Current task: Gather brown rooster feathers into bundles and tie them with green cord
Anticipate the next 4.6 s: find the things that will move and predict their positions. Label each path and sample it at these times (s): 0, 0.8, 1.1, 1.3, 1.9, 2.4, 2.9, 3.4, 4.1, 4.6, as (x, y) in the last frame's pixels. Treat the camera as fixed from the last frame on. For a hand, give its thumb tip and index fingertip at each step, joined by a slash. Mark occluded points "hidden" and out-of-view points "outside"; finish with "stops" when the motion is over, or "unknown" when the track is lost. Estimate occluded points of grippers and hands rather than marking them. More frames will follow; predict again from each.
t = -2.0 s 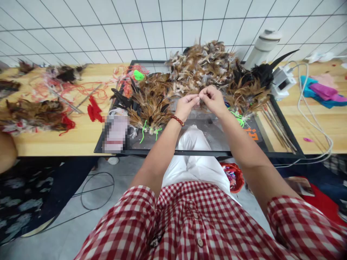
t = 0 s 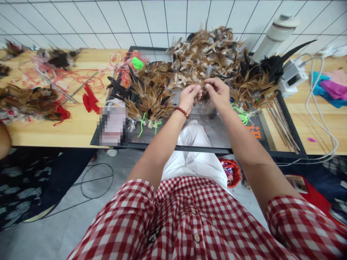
left hand: (200, 85)/(200, 88) (200, 84)/(199, 87) (197, 83)/(196, 86) (196, 84)/(197, 84) (200, 86)/(199, 86) (185, 78)/(188, 77) (190, 82)/(190, 87) (194, 82)/(194, 85) (201, 87)/(199, 90) (202, 82)/(201, 87)
right hand: (202, 82)/(201, 84) (203, 93)/(203, 95) (206, 94)/(205, 95) (208, 82)/(209, 87) (197, 92)/(201, 94) (203, 86)/(206, 90) (195, 91)/(199, 89) (198, 88)/(199, 92) (195, 88)/(198, 90) (203, 85)/(202, 88)

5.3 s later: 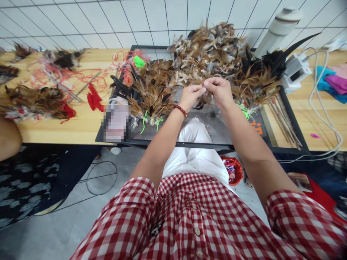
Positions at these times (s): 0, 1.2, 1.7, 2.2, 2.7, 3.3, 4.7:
small bunch of brown feathers: (200, 98) (196, 94) (197, 96) (200, 96) (198, 97) (197, 96) (193, 95)
left hand: (205, 83)/(201, 85) (195, 83)/(196, 83) (200, 84)/(199, 85) (206, 87)/(203, 91) (205, 86)/(204, 90) (197, 78)/(200, 84) (192, 77)/(194, 84)
right hand: (204, 80)/(203, 84) (202, 81)/(204, 87) (200, 90)/(199, 91) (203, 82)/(200, 84) (207, 75)/(205, 84) (206, 75)/(202, 80) (208, 83)/(206, 84)

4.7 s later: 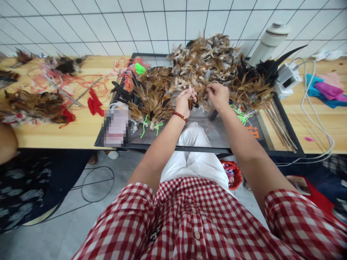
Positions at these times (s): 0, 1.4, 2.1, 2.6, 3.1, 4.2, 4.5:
small bunch of brown feathers: (191, 100) (190, 96) (199, 102) (189, 94) (191, 101) (194, 102) (200, 96)
left hand: (191, 84)/(193, 89) (184, 85)/(188, 83) (207, 92)/(203, 95) (183, 81)/(186, 85) (191, 85)/(191, 89) (198, 89)/(197, 92) (204, 91)/(202, 95)
right hand: (206, 89)/(204, 89) (213, 81)/(208, 83) (202, 86)/(204, 91) (202, 94)/(207, 97) (207, 88)/(208, 89) (198, 99)/(195, 99) (210, 81)/(204, 83)

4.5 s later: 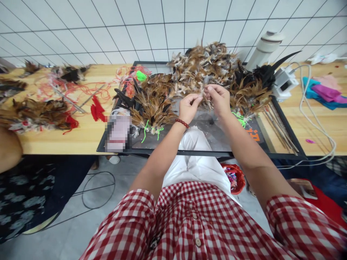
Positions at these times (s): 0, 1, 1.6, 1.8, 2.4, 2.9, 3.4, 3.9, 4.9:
small bunch of brown feathers: (200, 100) (200, 101) (194, 101) (196, 102) (199, 104) (199, 104) (188, 100) (196, 105) (196, 105)
left hand: (204, 96)/(202, 99) (205, 98)/(203, 101) (200, 93)/(198, 96) (200, 94)/(199, 96) (203, 96)/(202, 102) (204, 96)/(203, 99) (188, 86)/(191, 93) (200, 91)/(199, 98) (195, 94)/(197, 96)
right hand: (209, 87)/(204, 88) (202, 93)/(202, 90) (200, 92)/(204, 95) (199, 95)/(203, 97) (204, 92)/(200, 94) (202, 91)/(200, 94) (201, 94)/(203, 95) (202, 95)/(195, 91) (205, 93)/(206, 93)

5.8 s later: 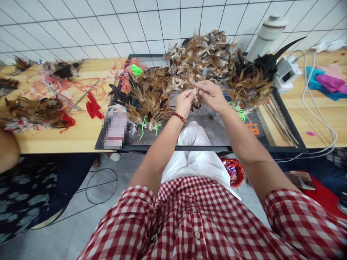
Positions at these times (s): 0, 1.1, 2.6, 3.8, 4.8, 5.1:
left hand: (199, 85)/(198, 94) (202, 90)/(201, 96) (189, 84)/(193, 85) (190, 88)/(192, 90) (195, 87)/(195, 92) (201, 87)/(199, 94)
right hand: (193, 91)/(189, 86) (203, 80)/(202, 84) (192, 94)/(198, 97) (192, 93)/(195, 95) (192, 93)/(197, 97) (195, 88)/(198, 92)

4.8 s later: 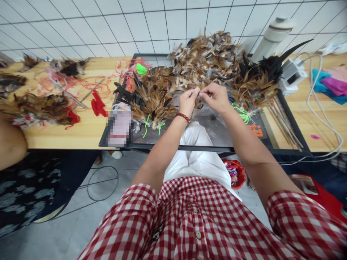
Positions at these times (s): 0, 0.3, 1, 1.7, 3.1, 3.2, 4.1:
left hand: (199, 87)/(198, 92) (204, 88)/(203, 95) (209, 87)/(206, 94) (204, 84)/(204, 94) (202, 85)/(199, 96) (200, 85)/(199, 95) (202, 84)/(201, 91)
right hand: (195, 94)/(201, 98) (199, 89)/(202, 92) (200, 87)/(206, 92) (202, 88)/(205, 92) (213, 100)/(208, 101) (211, 97)/(208, 99) (195, 93)/(205, 89)

